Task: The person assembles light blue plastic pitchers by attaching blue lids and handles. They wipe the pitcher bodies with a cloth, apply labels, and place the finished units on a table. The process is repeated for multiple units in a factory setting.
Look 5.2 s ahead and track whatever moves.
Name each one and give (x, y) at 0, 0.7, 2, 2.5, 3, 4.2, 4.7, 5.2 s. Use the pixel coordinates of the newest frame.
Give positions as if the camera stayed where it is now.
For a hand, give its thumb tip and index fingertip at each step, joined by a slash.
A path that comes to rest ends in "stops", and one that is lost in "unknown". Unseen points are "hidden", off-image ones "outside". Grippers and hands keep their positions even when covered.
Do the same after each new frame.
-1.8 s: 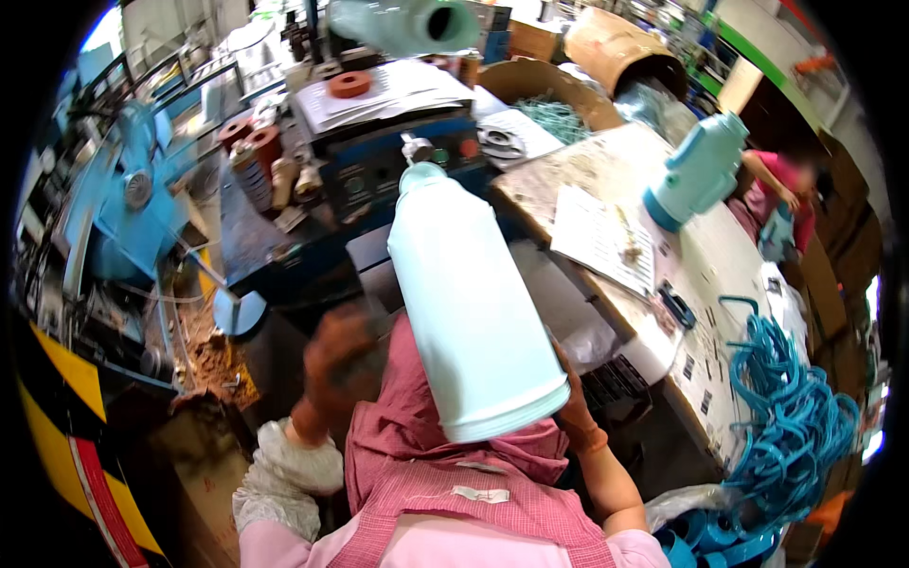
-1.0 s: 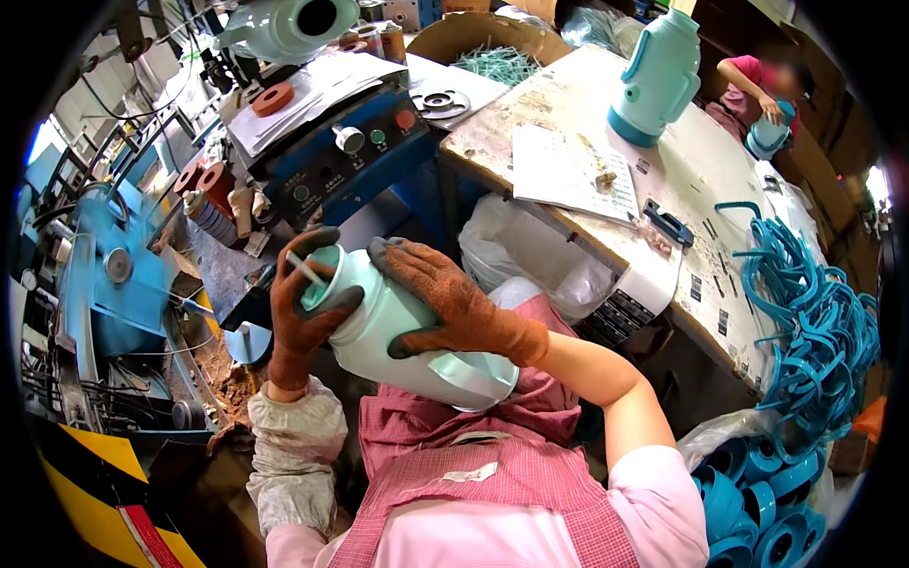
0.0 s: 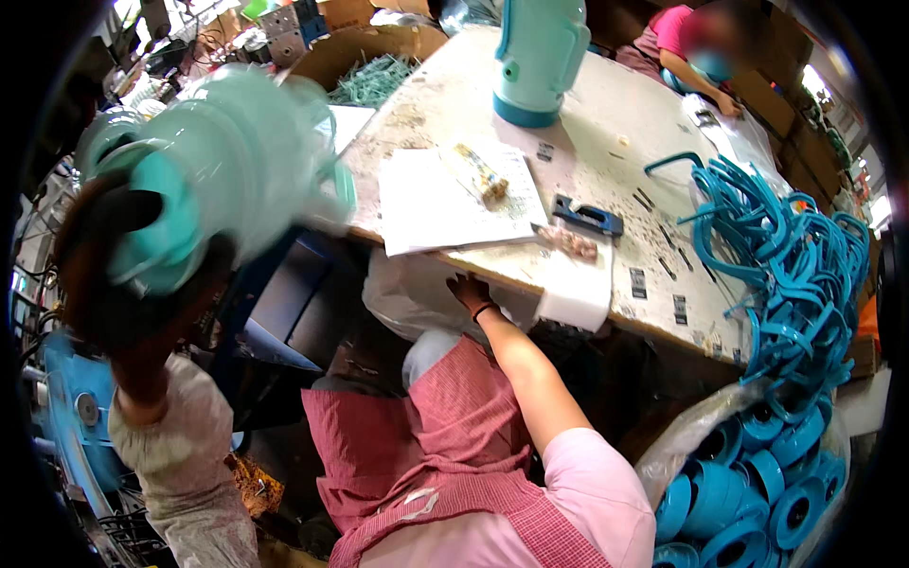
mint plastic pitcher body: (227, 170) (393, 442) (348, 443) (362, 441) (396, 426) (396, 426) (396, 426) (367, 436)
dark blue stapler-like tool: (588, 216) (588, 216) hidden (548, 209) (555, 210) (565, 236) (578, 211) (578, 211)
small knife with wrapped handle: (567, 243) (567, 243) (567, 243) (567, 243) (567, 243) (550, 206) (557, 180) (557, 180)
strip of black labels: (575, 298) (575, 298) (575, 298) (575, 298) (575, 298) (568, 290) (558, 285) (547, 300)
left hand: (193, 237)/(144, 175) (432, 473)/(347, 364) (331, 436)/(256, 326) (268, 331)/(287, 318) (374, 298)/(377, 252) (531, 296)/(541, 285) (413, 279)/(422, 262) (298, 323)/(303, 326)
right hand: (444, 283)/(454, 273) (464, 369)/(461, 355) (562, 252)/(543, 228) (554, 220)/(558, 195) (557, 228)/(567, 192) (573, 255)/(575, 221) (566, 294)/(567, 267) (552, 283)/(551, 259)

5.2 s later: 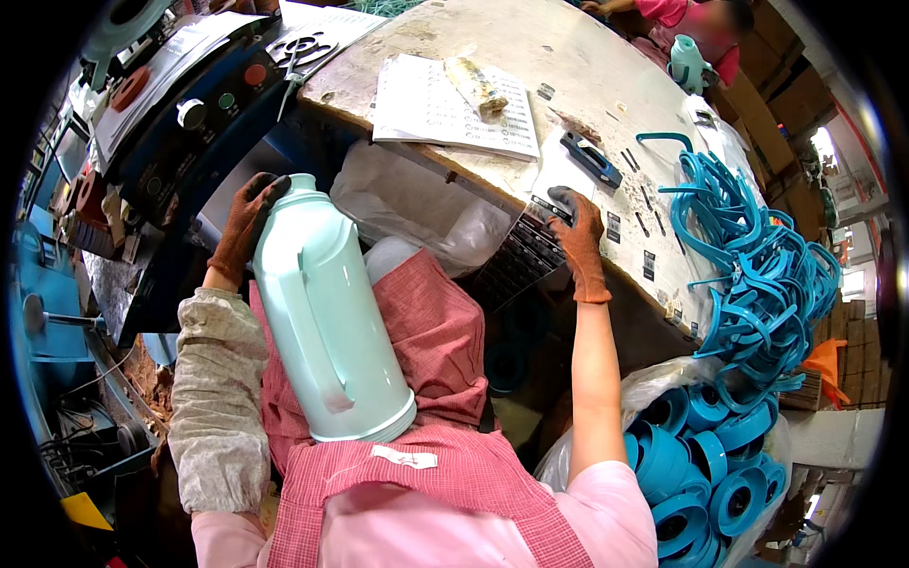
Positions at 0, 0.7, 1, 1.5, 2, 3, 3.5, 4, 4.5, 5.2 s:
mint plastic pitcher body: (327, 312) (326, 325) (321, 327) (328, 322) (326, 305) (354, 303) (354, 303) (354, 303) (354, 303) (337, 299)
yellowish wrapped roll: (476, 87) (476, 87) (476, 87) (476, 87) (476, 87) (476, 87) (476, 87) (479, 76) (425, 65) (363, 58)
small knife with wrapped handle: (577, 128) (577, 128) (577, 128) (577, 128) (564, 93) (437, 86) (427, 84) (547, 108) (516, 104) (391, 273)
strip of black labels: (537, 234) (561, 210) stops
small black label: hidden (461, 293) (378, 397) (396, 393) hidden hidden hidden hidden hidden hidden
left hand: (284, 180)/(286, 189) (276, 192)/(282, 198) (267, 195)/(275, 199) (254, 211)/(268, 192) (303, 175)/(299, 172) (408, 164)/(419, 127) (392, 154)/(418, 127) (526, 102)/(510, 86) (426, 101)/(433, 91) (292, 352)/(290, 251)
right hand: (548, 217)/(554, 194) (467, 299)/(465, 282) (382, 394)/(370, 353) (416, 328)/(408, 289) (559, 99)/(562, 87) (436, 97)/(432, 82) (422, 88)/(423, 75) (541, 100)/(550, 92) (520, 89)/(536, 78) (402, 309)/(370, 267)

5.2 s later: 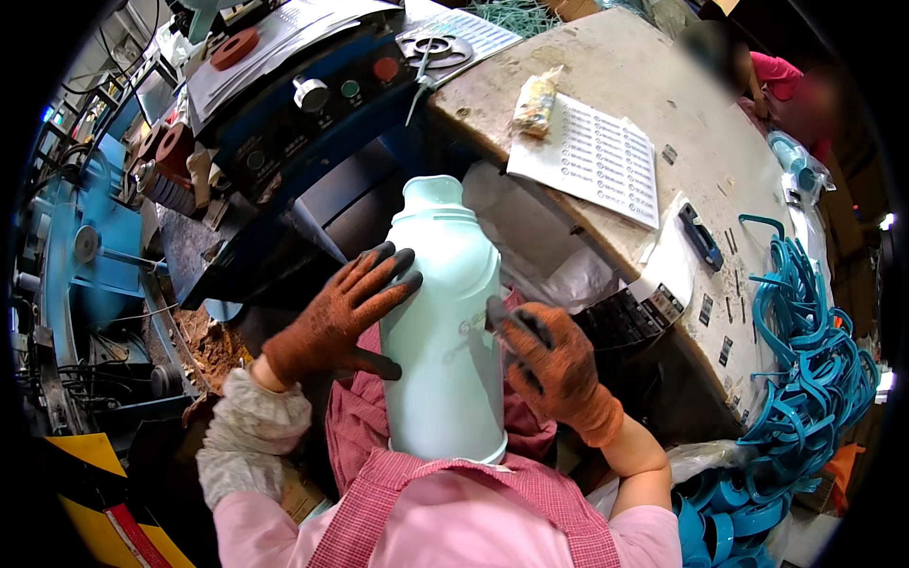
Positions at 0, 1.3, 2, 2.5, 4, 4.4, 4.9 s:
mint plastic pitcher body: (443, 327) (450, 329) outside outside outside stops
mint pitcher body with avocado print: (206, 11) (206, 11) outside (457, 339) (478, 357) (466, 347) (455, 299)
round teal screw-on cap: hidden hidden hidden hidden (765, 326) (473, 205) (482, 178)
small knife with wrapped handle: (523, 329) (679, 160) stops
clear logo sticker: (476, 324) (456, 355) hidden hidden hidden hidden hidden
left hand: (393, 375)/(418, 280) (418, 379)/(489, 337) (385, 89)/(374, 77) (537, 471)/(573, 468) (437, 234)/(437, 155) (392, 213)/(390, 134) (373, 266)/(420, 115)
right hand: (518, 360)/(502, 318) (530, 168)/(535, 125) (715, 69)/(755, 14) (283, 20)/outside (787, 373)/(790, 347) (602, 193)/(557, 137) (615, 188)/(575, 144)

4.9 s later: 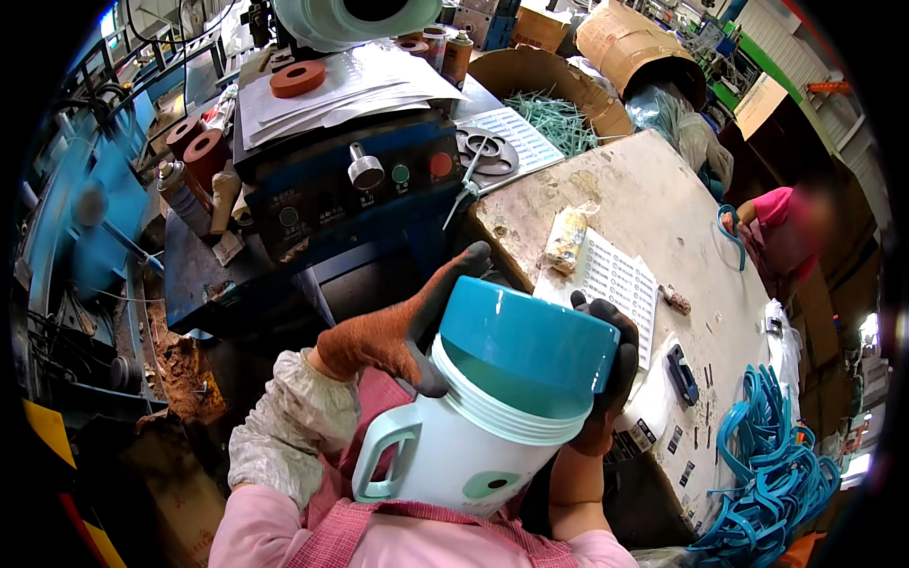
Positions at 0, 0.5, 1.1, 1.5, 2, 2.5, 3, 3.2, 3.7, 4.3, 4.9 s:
mint pitcher body with avocado print: (480, 440) (476, 469) (492, 497) (460, 521) (450, 560) outside outside outside outside (531, 394) (709, 383)
round teal screw-on cap: (528, 341) (517, 370) (517, 388) (484, 355) (455, 366) (428, 399) (425, 385) (453, 386) (441, 364) (657, 264) hidden
left hand: (421, 409)/(478, 250) (412, 458)/(473, 279) (471, 451)/(522, 357) (472, 404)/(481, 323) (417, 424)/(421, 337) (409, 464)/(406, 371) (404, 437)/(405, 356) (428, 431)/(439, 354) (448, 404)/(458, 328) (343, 434)/(327, 362) (270, 566)/(257, 559)
right hand: (635, 369)/(609, 318) (623, 424)/(603, 360) (503, 442)/(583, 364) (482, 368)/(511, 318) (531, 333)/(493, 301) (513, 329)/(445, 322) (523, 342)/(461, 313) (534, 357)/(479, 335) (482, 332)/(467, 317) (649, 279)/(656, 251) (549, 296)/(561, 257)

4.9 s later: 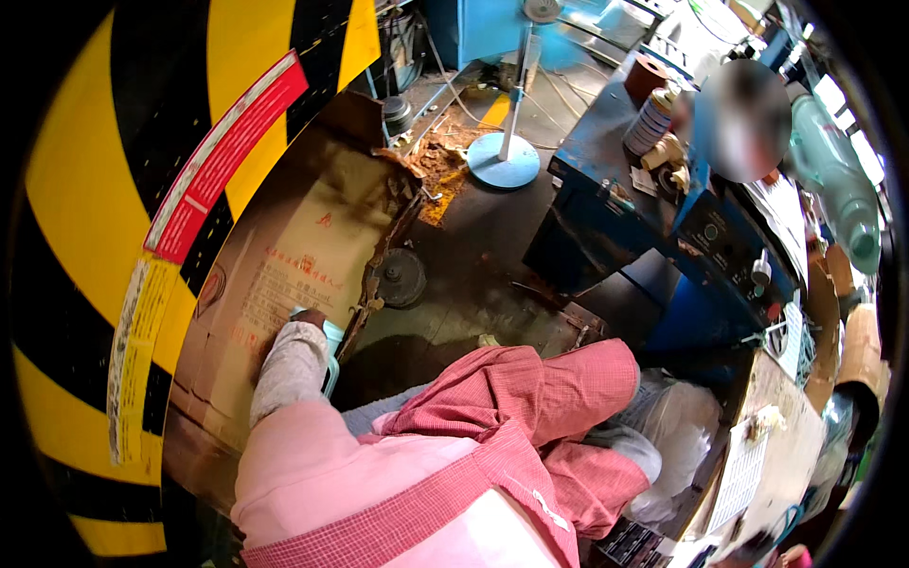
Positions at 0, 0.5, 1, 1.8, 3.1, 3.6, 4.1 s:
mint plastic pitcher body: (324, 348) (618, 275) (708, 416) (764, 449) (658, 507) stops
white plastic ring: hidden hidden hidden hidden (684, 557) (664, 551) outside
thin mint plastic stick: hidden hidden (806, 352) (801, 404) hidden hidden hidden
left hand: (323, 338)/(319, 321) (517, 337)/(538, 319) (764, 376)/(803, 315) (776, 426)/(799, 416) (626, 539)/(709, 514) (617, 550)/(696, 534) (619, 559)/(690, 538)
right hand: (744, 437)/(764, 427) (658, 380)/(630, 357) (637, 463)/(653, 469) (636, 475)/(650, 467) (670, 566)/(678, 557) (645, 562)/(655, 561) outside

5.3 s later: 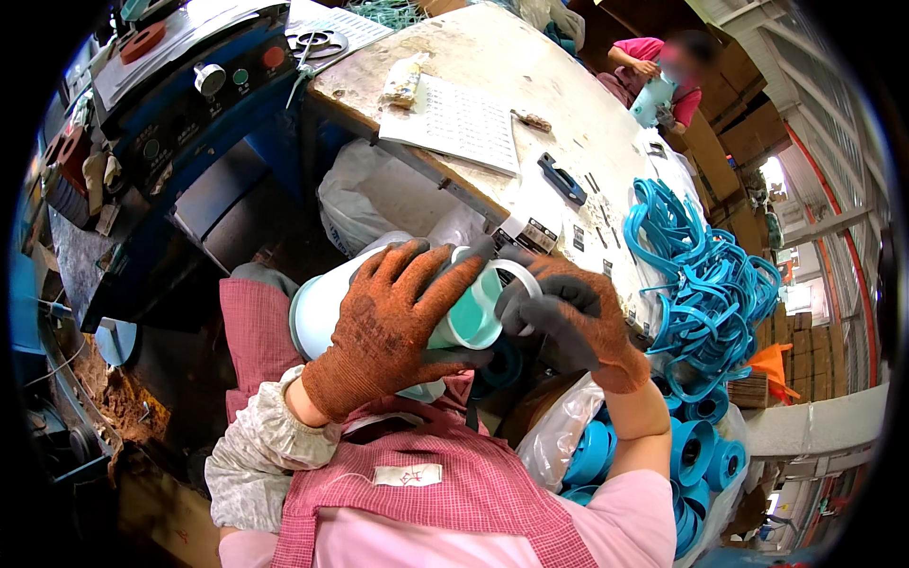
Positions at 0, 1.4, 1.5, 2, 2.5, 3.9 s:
mint plastic pitcher body: (391, 312) (394, 315) (396, 315) (322, 230) (319, 312) (325, 306)
strip of black labels: (528, 231) (528, 231) (528, 231) (520, 251) (511, 245) (514, 246)
left hand: (467, 361)/(485, 260) (460, 383)/(468, 281) (465, 384)/(471, 287) (301, 117)/(295, 59) (298, 171)/(307, 173) (251, 206)/(254, 181)
right hand: (520, 314)/(512, 298) (457, 353)/(443, 335) (459, 353)/(448, 335) (531, 235)/(547, 216) (532, 250)/(540, 236) (391, 378)/(386, 330)

